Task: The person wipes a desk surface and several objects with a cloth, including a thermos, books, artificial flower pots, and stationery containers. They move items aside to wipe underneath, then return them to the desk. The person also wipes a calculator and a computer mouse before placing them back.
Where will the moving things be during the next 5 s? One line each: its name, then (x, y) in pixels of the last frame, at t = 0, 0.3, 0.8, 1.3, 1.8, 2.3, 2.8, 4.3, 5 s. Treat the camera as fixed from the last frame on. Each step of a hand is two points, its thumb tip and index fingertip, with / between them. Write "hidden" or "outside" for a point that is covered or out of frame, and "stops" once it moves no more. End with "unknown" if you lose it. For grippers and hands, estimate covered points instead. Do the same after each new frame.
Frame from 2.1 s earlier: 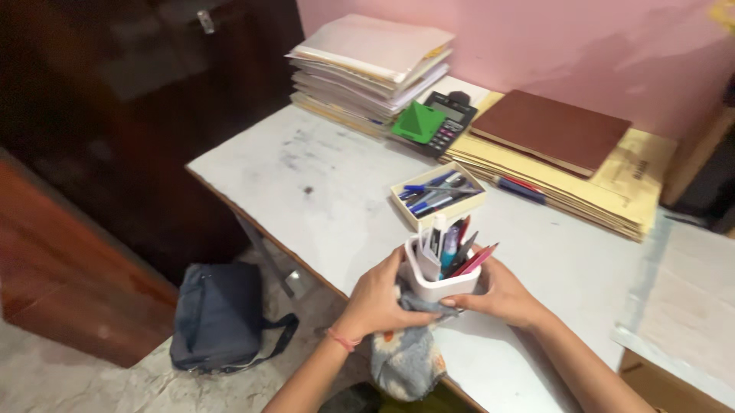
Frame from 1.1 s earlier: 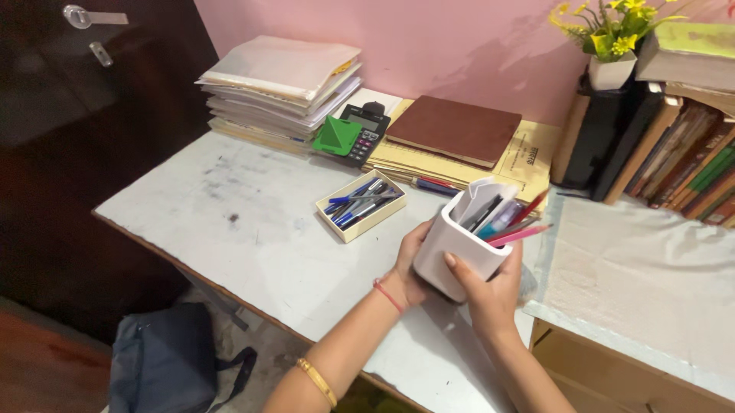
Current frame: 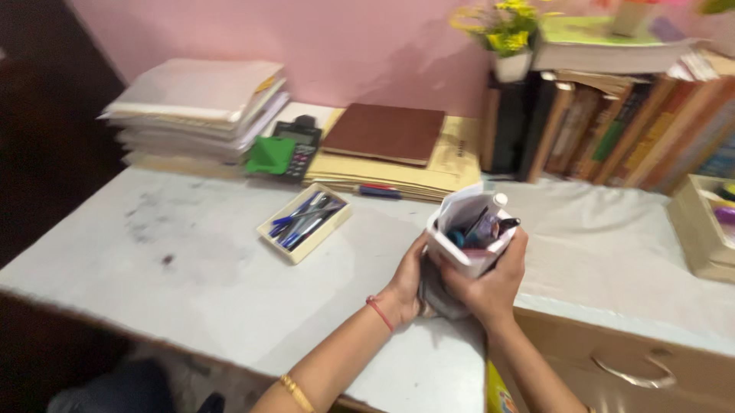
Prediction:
grey patterned cloth: (440, 293) (492, 295) (505, 297) (504, 300) (496, 300) (366, 230) (418, 304) (395, 266) (389, 269)
white pen holder: (469, 239) (677, 258) outside outside outside stops
shallow cream tray of pens: (303, 221) (303, 221) (303, 221) (303, 221) (303, 221) (294, 223) (392, 242) (417, 224) (500, 234)
left hand: (428, 229)/(466, 243) (494, 241)/(511, 261) (513, 248)/(523, 264) (511, 252)/(523, 263) (514, 260)/(521, 271) (363, 243)/(342, 221) (397, 297)/(407, 269) (356, 222)/(394, 211) (373, 221)/(400, 227)
right hand: (440, 258)/(493, 225) (595, 257)/(693, 264) outside outside outside (437, 237)/(445, 235) (408, 280)/(443, 208) (415, 259)/(453, 217) (521, 276)/(559, 218)

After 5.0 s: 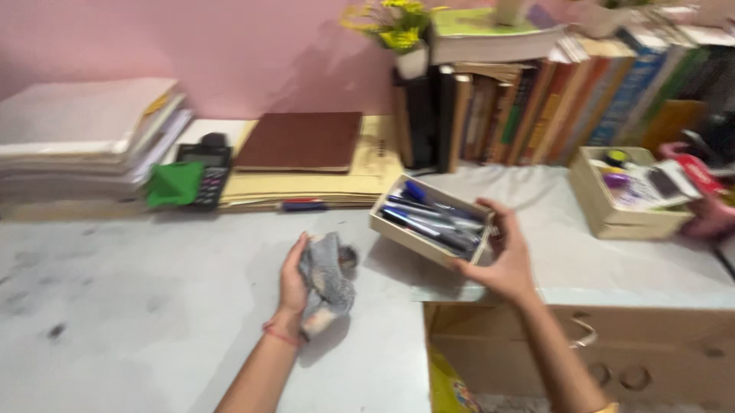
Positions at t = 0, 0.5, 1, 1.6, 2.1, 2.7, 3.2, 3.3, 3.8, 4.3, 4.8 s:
grey patterned cloth: (327, 279) (336, 280) (346, 284) (477, 266) (691, 293) outside (556, 275) (547, 275) (425, 270) (203, 192) (188, 202)
white pen holder: outside outside outside outside outside outside (705, 249) (703, 246) (668, 251) stops
shallow cream tray of pens: (432, 223) (644, 259) (662, 265) (699, 263) (718, 267) (723, 251) outside outside outside hidden hidden
left hand: (303, 233)/(332, 233) (317, 232)/(340, 235) (327, 235)/(349, 238) (483, 299)/(470, 266) (688, 303)/(670, 283) (728, 299)/(730, 273) (584, 265)/(570, 243) (574, 266)/(560, 246) (435, 257)/(435, 238) (219, 193)/(180, 180) (181, 173)/(142, 172)
right hand: (454, 261)/(480, 199) (719, 270)/outside (597, 255)/(614, 241) outside outside outside (673, 257)/outside (671, 255)/outside (479, 276)/(519, 247) (284, 209)/(280, 212) (277, 211)/(275, 215)

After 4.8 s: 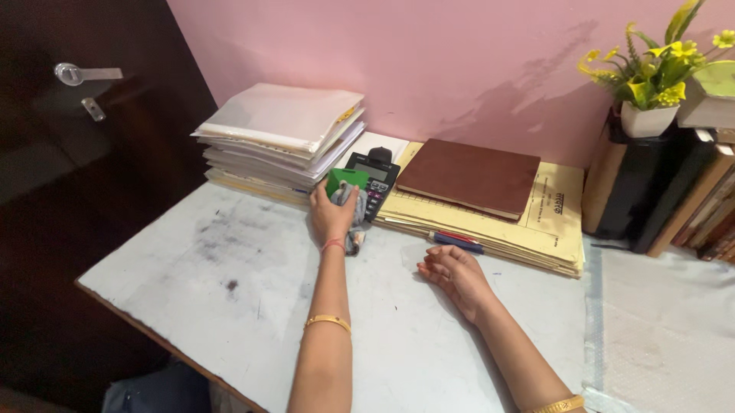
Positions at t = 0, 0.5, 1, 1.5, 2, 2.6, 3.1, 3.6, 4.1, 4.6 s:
grey patterned cloth: (354, 216) (378, 265) (384, 256) (466, 242) (448, 256) (363, 270) (365, 261) (449, 363) (593, 263) (572, 288)
green plastic phone stand: (346, 182) (403, 258) (438, 280) (487, 263) (490, 260) outside outside outside stops
black calculator: (371, 182) (371, 182) (371, 182) (371, 182) (371, 182) (371, 182) (359, 208) (492, 288) (489, 277) (522, 285)
left hand: (356, 190)/(326, 180) (384, 247)/(373, 242) (349, 225)/(354, 225) (493, 278)/(470, 255) (464, 247)/(453, 256) (386, 236)/(324, 217) (393, 251)/(331, 214) (490, 343)/(457, 259) (567, 310)/(569, 265) (566, 365)/(581, 326)
right hand: (436, 251)/(432, 254) (434, 248)/(428, 250) (431, 273)/(439, 260) (496, 245)/(486, 242) (484, 240)/(482, 225) outside outside (521, 278)/(513, 275) (571, 288)/(535, 277) (613, 294)/(570, 286)

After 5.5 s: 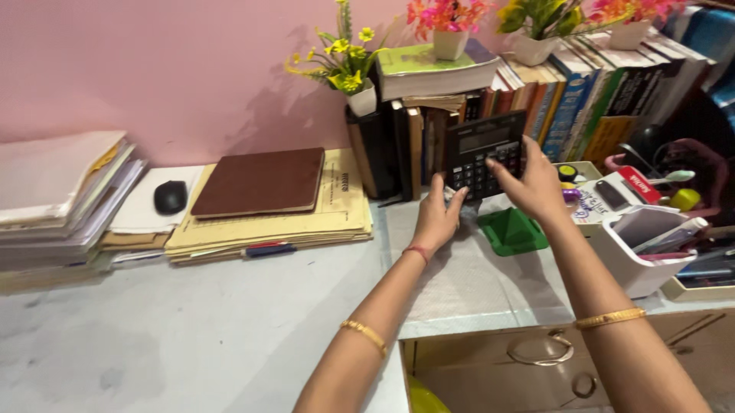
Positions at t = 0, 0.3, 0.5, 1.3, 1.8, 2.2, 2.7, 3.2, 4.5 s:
grey patterned cloth: (452, 197) (458, 206) (472, 212) (439, 214) (422, 218) (424, 215) (435, 215) (396, 225) (224, 253)
black calculator: (483, 156) (501, 170) (498, 169) (497, 169) (495, 171) (492, 173) (497, 167) (485, 171) (485, 171)
black computer mouse: (170, 196) (170, 196) (170, 196) (170, 196) (170, 196) (170, 196) (170, 196) (170, 196) (295, 237)
left hand: (464, 191)/(452, 179) (479, 192)/(465, 178) (479, 193)/(460, 174) (442, 215)/(432, 196) (483, 262)/(465, 238) (487, 249)/(475, 236) (484, 246)/(468, 227) (427, 252)/(420, 232) (302, 258)/(272, 227)
right hand: (493, 162)/(524, 135) (508, 184)/(534, 155) (505, 186)/(539, 155) (463, 181)/(542, 149) (468, 199)/(522, 172) (478, 202)/(519, 181) (463, 189)/(539, 154) (418, 201)/(457, 173) (308, 217)/(286, 218)

